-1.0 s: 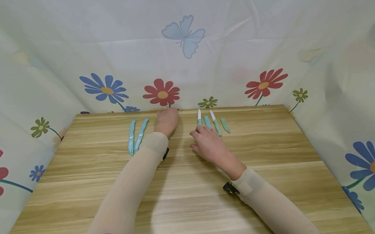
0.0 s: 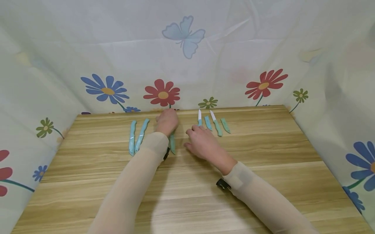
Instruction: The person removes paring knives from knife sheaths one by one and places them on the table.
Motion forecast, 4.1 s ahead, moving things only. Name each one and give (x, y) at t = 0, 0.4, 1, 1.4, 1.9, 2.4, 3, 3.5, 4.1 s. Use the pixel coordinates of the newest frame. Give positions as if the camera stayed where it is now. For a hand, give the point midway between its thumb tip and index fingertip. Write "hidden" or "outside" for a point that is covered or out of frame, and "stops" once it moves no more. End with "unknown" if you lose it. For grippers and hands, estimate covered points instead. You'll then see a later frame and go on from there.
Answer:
green paring knife with white blade: hidden (175, 134) (176, 135) (176, 133) (177, 131) (179, 128) (182, 128) (186, 127) (188, 127)
green knife sheath: (173, 145) (179, 142) (180, 142) (181, 141) (182, 138) (186, 136) (191, 133) (196, 130) (200, 127)
right hand: (183, 138) (181, 140) (179, 145) (181, 144) (184, 142) (189, 139) (193, 135) (196, 131) (200, 127)

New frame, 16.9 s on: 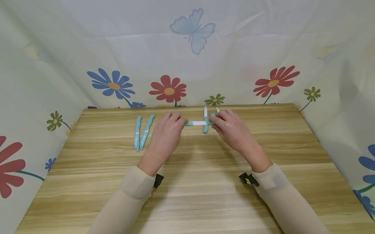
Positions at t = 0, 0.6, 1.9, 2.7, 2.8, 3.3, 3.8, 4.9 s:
green paring knife with white blade: (191, 123) (190, 123) (189, 123) (188, 122) (188, 122) (185, 119) (184, 117) (187, 113)
green knife sheath: (210, 123) (210, 122) (211, 122) (212, 121) (213, 121) (213, 120) (213, 118) (200, 113)
left hand: (181, 123) (180, 123) (179, 123) (177, 121) (177, 121) (175, 120) (173, 120) (180, 121)
right hand: (206, 123) (206, 123) (208, 123) (209, 123) (210, 123) (210, 121) (210, 119) (196, 113)

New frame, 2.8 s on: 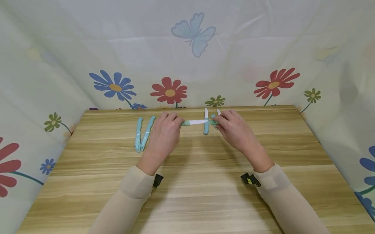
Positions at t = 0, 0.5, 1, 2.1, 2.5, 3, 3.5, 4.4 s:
green paring knife with white blade: (189, 123) (186, 119) (185, 118) (188, 115) (188, 115) stops
green knife sheath: (214, 122) (214, 121) (214, 119) (200, 114) (199, 115) (197, 115) hidden hidden
right hand: (210, 124) (211, 122) (211, 120) (197, 115) (195, 116) (195, 120) stops

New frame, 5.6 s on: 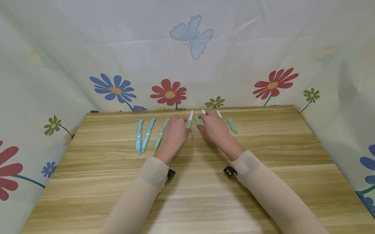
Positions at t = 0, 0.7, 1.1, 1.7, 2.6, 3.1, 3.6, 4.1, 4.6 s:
green paring knife in green sheath: (161, 135) (161, 135) (161, 135) (161, 135) (162, 135) (166, 136) (168, 135) stops
left hand: (185, 126) (174, 124) (164, 119) (163, 116) (164, 119) (163, 121) (162, 123) stops
right hand: (195, 122) (192, 130) (190, 133) (186, 138) (174, 143) stops

